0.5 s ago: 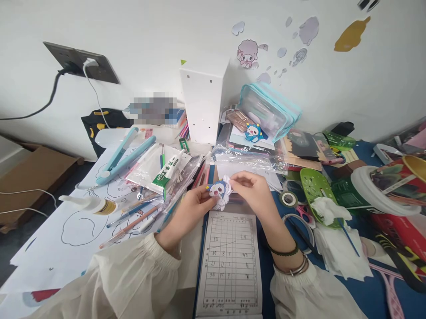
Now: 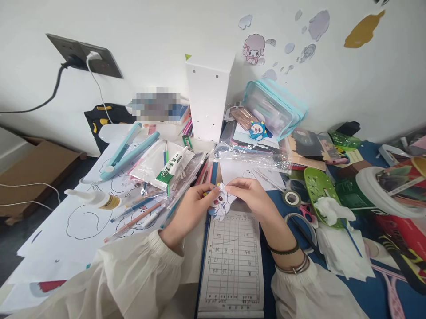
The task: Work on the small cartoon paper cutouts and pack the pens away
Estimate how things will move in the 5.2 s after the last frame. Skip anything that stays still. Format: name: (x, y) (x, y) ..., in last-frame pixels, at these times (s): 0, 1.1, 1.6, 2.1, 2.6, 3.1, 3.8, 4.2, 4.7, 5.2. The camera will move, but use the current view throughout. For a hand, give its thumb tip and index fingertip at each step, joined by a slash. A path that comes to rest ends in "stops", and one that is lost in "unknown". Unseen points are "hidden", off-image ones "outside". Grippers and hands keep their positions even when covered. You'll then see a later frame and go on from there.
bunch of cartoon paper cutouts: (220, 202) (223, 204) (224, 204) (223, 204) (223, 205) (222, 204) (222, 204) (218, 200) (220, 196) (219, 192)
left hand: (222, 188)/(220, 199) (226, 191)/(224, 201) (224, 191)/(223, 201) (223, 191)/(222, 201) (223, 192)/(223, 200) (221, 191)/(220, 201) (223, 191)/(221, 202) (224, 194)/(220, 197) (225, 191)/(221, 194) (225, 194)/(221, 188)
right hand: (225, 188)/(226, 192) (226, 190)/(229, 194) (225, 190)/(228, 195) (225, 191)/(226, 195) (226, 192)/(226, 196) (224, 191)/(226, 195) (225, 190)/(226, 197) (223, 193)/(223, 196) (222, 199)/(230, 203) (242, 183)/(240, 183)

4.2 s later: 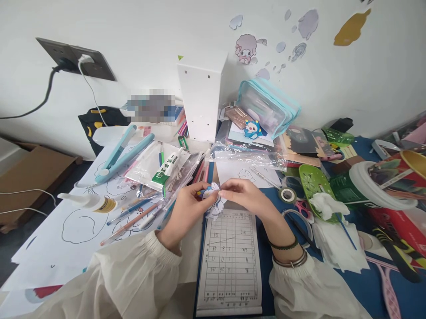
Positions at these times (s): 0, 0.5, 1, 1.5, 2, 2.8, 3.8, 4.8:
bunch of cartoon paper cutouts: (214, 199) (216, 195) (215, 191) (220, 193) (221, 193) (218, 198) (224, 201) (223, 199)
round white cartoon cutout: (246, 175) (246, 175) (245, 173) (244, 173) (244, 172) (220, 201) hidden hidden
left hand: (219, 193)/(216, 196) (220, 190)/(218, 193) (220, 193)/(217, 187) (224, 190)/(223, 190) (224, 193)/(222, 186) (221, 188)/(223, 197) (226, 197)/(217, 208) (225, 195)/(219, 204)
right hand: (218, 192)/(220, 196) (219, 198)/(226, 202) (238, 182)/(236, 182) (251, 178)/(251, 183) (250, 175)/(250, 177) (225, 195)/(226, 195) (229, 193)/(235, 191) (249, 180)/(247, 180)

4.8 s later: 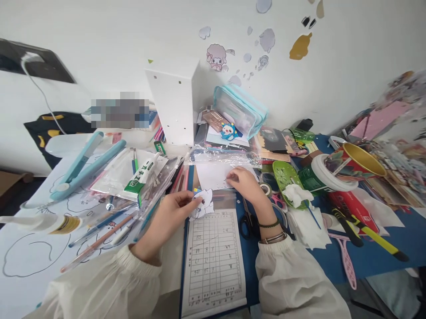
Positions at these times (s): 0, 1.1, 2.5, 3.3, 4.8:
bunch of cartoon paper cutouts: (203, 202) (203, 204) (205, 213) stops
left hand: (205, 197)/(200, 207) (204, 199)/(201, 208) (205, 210)/(204, 217) (206, 209)/(201, 218) (206, 207)/(200, 217)
right hand: (229, 181)/(227, 181) (227, 179)/(226, 182) (210, 202)/(207, 202) (242, 173)/(233, 174) (245, 162)/(242, 164)

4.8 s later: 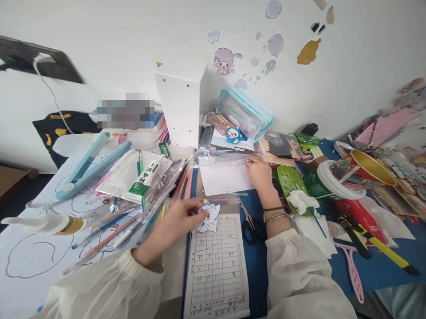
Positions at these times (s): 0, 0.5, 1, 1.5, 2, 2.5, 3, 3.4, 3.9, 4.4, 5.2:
bunch of cartoon paper cutouts: (208, 216) (208, 216) (205, 208) (198, 201) (198, 201) (199, 202) (199, 200) (200, 200) (205, 198) (203, 201) (204, 201)
left hand: (210, 211)/(204, 222) (210, 211)/(204, 221) (207, 202)/(205, 213) (201, 195)/(196, 208) (202, 196)/(196, 207) (202, 196)/(199, 208) (201, 195)/(199, 207) (200, 193)/(194, 208) (204, 198)/(200, 206) (203, 196)/(197, 208) (205, 197)/(199, 210)
right hand: (250, 166)/(246, 168) (249, 165)/(246, 166) (239, 176)/(233, 177) (205, 211)/(201, 209) (203, 213)/(198, 211) (203, 216)/(197, 212) (202, 216)/(195, 212) (205, 203)/(207, 200) (193, 209)/(198, 204) (255, 184)/(254, 184) (254, 183)/(254, 186)

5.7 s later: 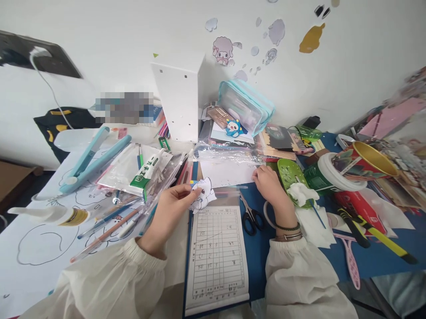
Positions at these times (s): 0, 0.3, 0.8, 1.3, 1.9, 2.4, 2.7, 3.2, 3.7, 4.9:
bunch of cartoon paper cutouts: (202, 194) (202, 194) (202, 194) (203, 193) (203, 194) (205, 196) (206, 196) (208, 197) (208, 198) (208, 209)
left hand: (204, 189)/(198, 200) (202, 190)/(199, 198) (205, 191)/(200, 195) (202, 188)/(198, 198) (204, 190)/(199, 198) (206, 192)/(200, 203) (207, 192)/(203, 200) (209, 194)/(204, 203) (210, 194)/(200, 207) (209, 205)/(204, 211)
right hand: (256, 176)/(254, 178) (257, 176)/(255, 178) (257, 175)/(255, 178) (258, 176)/(256, 179) (213, 181)/(211, 186) (212, 180)/(211, 184) (212, 180)/(213, 182) (213, 180)/(217, 183) (214, 180)/(215, 179) (224, 199)/(219, 199)

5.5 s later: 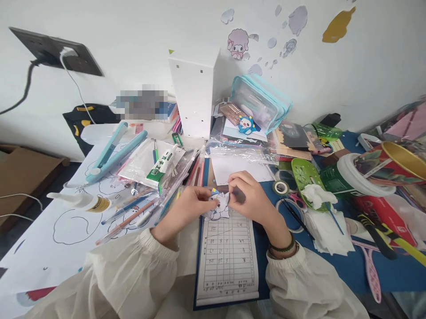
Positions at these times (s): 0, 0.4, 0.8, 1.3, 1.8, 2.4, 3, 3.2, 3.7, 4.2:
bunch of cartoon paper cutouts: (218, 205) (216, 218) (216, 220) (218, 219) (212, 239) (210, 238) (211, 214) (211, 211) (218, 213) (223, 214)
left hand: (219, 202)/(207, 207) (214, 214)/(204, 214) (213, 216)/(204, 215) (215, 215)/(206, 216) (210, 233)/(197, 222) (208, 232)/(197, 223) (219, 213)/(218, 213) (219, 207)/(216, 211) (224, 206)/(223, 210) (226, 208)/(227, 212)
right hand: (237, 195)/(233, 195) (221, 202)/(218, 205) (223, 201)/(219, 206) (226, 195)/(226, 195) (226, 196)/(224, 199) (221, 208)/(220, 213) (232, 199)/(225, 201) (232, 201)/(225, 207) (234, 186)/(235, 183) (233, 186)/(229, 186)

